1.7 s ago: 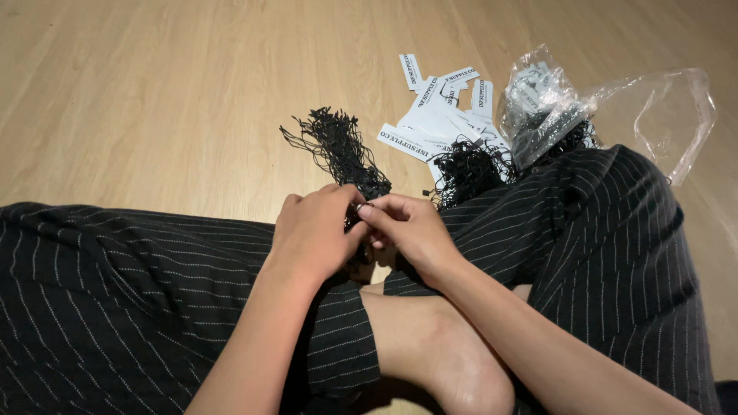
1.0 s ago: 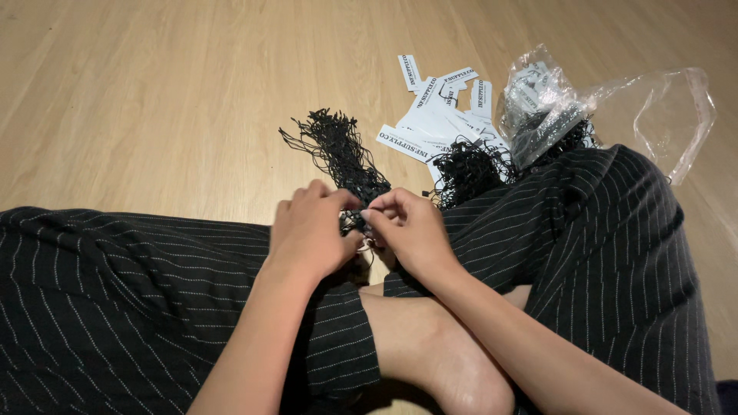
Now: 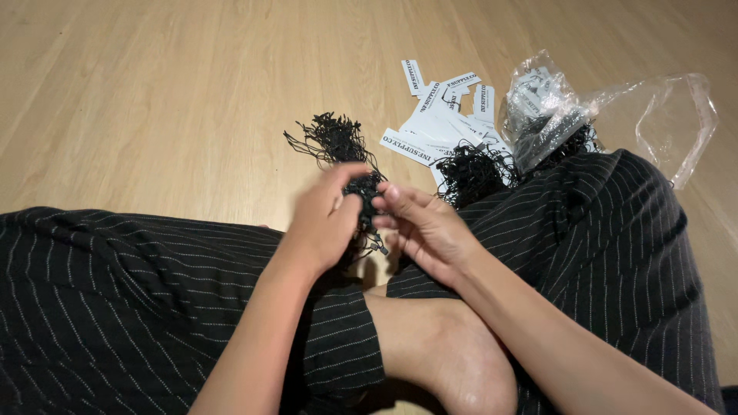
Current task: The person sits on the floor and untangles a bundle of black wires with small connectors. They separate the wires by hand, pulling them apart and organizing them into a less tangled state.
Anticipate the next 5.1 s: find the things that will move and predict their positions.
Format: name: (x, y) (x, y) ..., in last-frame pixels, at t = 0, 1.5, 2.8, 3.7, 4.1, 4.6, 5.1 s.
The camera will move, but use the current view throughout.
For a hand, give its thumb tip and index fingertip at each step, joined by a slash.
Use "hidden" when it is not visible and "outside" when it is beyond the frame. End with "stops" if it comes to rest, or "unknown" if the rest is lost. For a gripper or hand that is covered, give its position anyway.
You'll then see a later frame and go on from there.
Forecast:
small tangle of black cords: (361, 213) (363, 229) (331, 237) (346, 250) (353, 249) (365, 233) (364, 240)
black cord with connector: (377, 191) (364, 207) (353, 162) hidden hidden hidden hidden
left hand: (354, 194)/(369, 166) (371, 203)/(396, 194) (319, 111)/(335, 119) (327, 245)/(328, 246) (344, 221)/(343, 238) (360, 222)/(362, 219) (367, 217)/(369, 215)
right hand: (392, 191)/(381, 187) (362, 203)/(366, 196) (362, 195)/(365, 187) (369, 266)/(370, 249) (376, 244)/(377, 249) (378, 223)/(372, 196) (376, 217)/(374, 211)

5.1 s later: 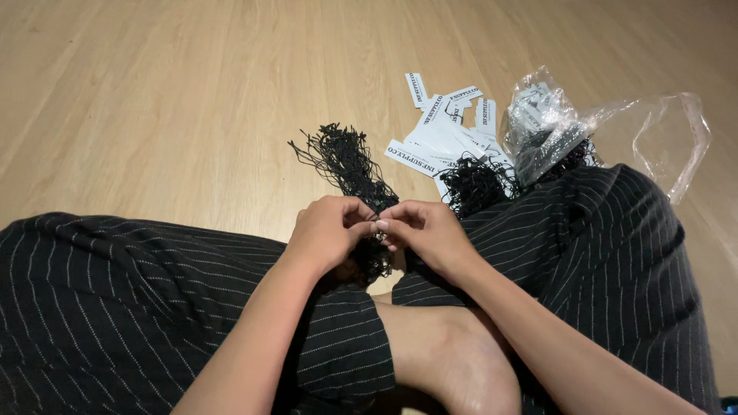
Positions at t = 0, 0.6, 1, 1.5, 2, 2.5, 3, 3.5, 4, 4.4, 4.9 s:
small tangle of black cords: (371, 248) (373, 255) (370, 250) (341, 234) (341, 234) (341, 234) (346, 243) (357, 248) (369, 250) (368, 246) (370, 234)
black cord with connector: hidden (387, 213) (397, 194) (402, 175) (370, 164) (360, 162) hidden hidden hidden hidden hidden
left hand: (376, 226)/(377, 224) (389, 205)/(402, 210) (378, 198)/(382, 214) (338, 158)/(340, 185) (296, 129)/(304, 134) (330, 126)/(339, 124) (347, 245)/(339, 252) (361, 264)/(355, 263) (375, 233)/(364, 252) (361, 266)/(362, 239) (359, 222)/(362, 216)
right hand: (383, 226)/(381, 220) (391, 220)/(384, 212) (416, 193)/(409, 186) (470, 187)/(466, 181) (409, 192)/(409, 186) (380, 201)/(376, 200) (358, 252)/(359, 243) (374, 259)/(374, 253) (392, 226)/(380, 223) (387, 227)/(376, 213) (378, 214)/(367, 203)

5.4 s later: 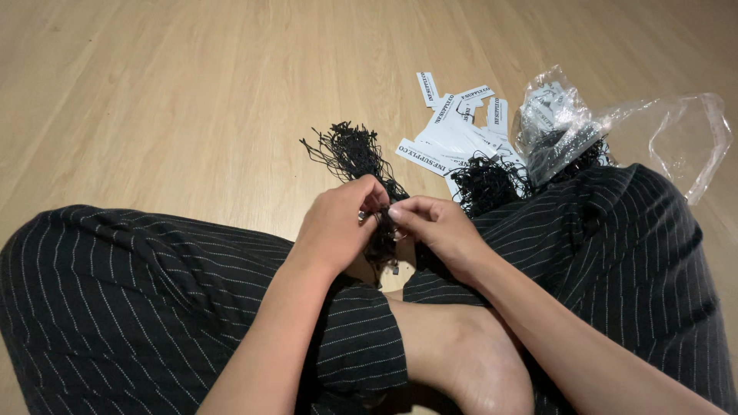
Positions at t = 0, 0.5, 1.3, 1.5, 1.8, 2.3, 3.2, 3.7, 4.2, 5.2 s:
small tangle of black cords: (382, 231) (380, 238) (386, 223) (388, 225) (387, 224) (382, 234) (379, 243) (368, 233) (345, 216) (356, 226)
black cord with connector: hidden hidden hidden hidden hidden hidden (403, 203) (427, 193) (407, 188) (376, 162)
left hand: (378, 220)/(381, 209) (373, 219)/(382, 215) (378, 201)/(381, 196) (372, 203)/(376, 205) (383, 194)/(369, 209) (381, 221)/(377, 212) (394, 195)/(399, 221) (377, 218)/(371, 217) (399, 194)/(408, 204) (333, 120)/(351, 127)
right hand: (395, 214)/(389, 210) (388, 216)/(383, 205) (414, 214)/(410, 210) (423, 212)/(421, 210) (418, 220)/(415, 217) (394, 211)/(388, 201) (414, 188)/(405, 192) (486, 168)/(477, 166) (439, 175)/(429, 175) (407, 187)/(412, 181)

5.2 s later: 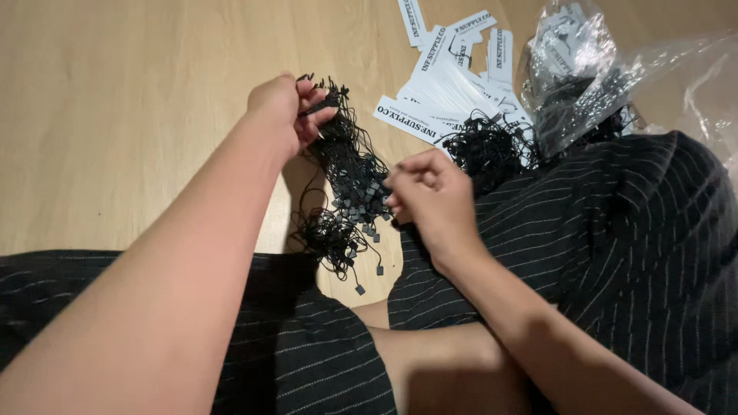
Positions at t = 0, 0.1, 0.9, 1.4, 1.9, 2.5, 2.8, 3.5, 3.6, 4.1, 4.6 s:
small tangle of black cords: (330, 236) (330, 236) (333, 238) (343, 263) (355, 248) (324, 227) (255, 192) (355, 241) (356, 241) (367, 239) (363, 223)
black cord with connector: hidden hidden hidden hidden hidden hidden hidden hidden hidden (379, 227) (411, 232)
left hand: (288, 80)/(313, 88) (288, 83)/(312, 85) (311, 216)/(288, 211) (319, 238)/(323, 244) (408, 288)/(371, 240) (328, 220)/(327, 229) (256, 204)/(275, 210) (344, 245)/(346, 232) (346, 245)/(346, 234) (377, 244)/(394, 205) (391, 234)/(360, 186)
right hand: (391, 179)/(397, 172) (379, 181)/(379, 179) (398, 190)/(377, 183) (339, 234)/(332, 204) (381, 209)/(373, 197) (464, 169)/(458, 156) (472, 166)/(466, 158) (338, 277)/(346, 260) (337, 283)/(345, 262) (381, 212)/(366, 209) (441, 178)/(429, 180)

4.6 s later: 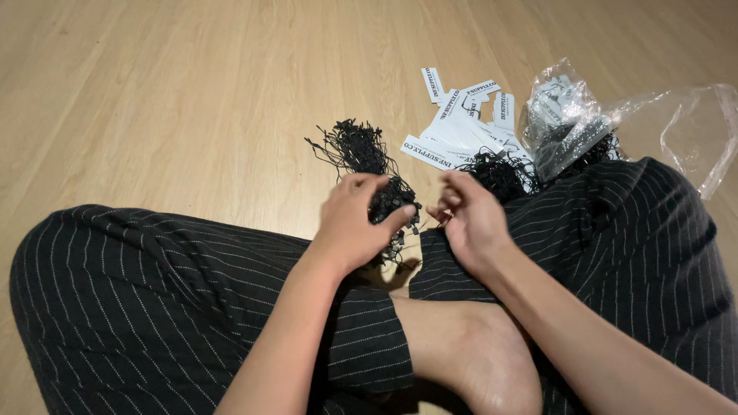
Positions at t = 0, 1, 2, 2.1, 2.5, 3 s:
small tangle of black cords: (389, 217) (374, 241) stops
black cord with connector: (428, 221) (416, 172) (386, 156) (384, 154) hidden hidden
left hand: (411, 208)/(389, 180) (335, 139)/(355, 165) (358, 110)/(364, 111) (353, 116)/(370, 115) (348, 155)/(348, 159) (353, 199)/(353, 183)
right hand: (452, 177)/(443, 179) (472, 175)/(475, 184) (404, 201)/(398, 190) (397, 200)/(395, 189) (410, 193)/(405, 186) (419, 186)/(397, 172)

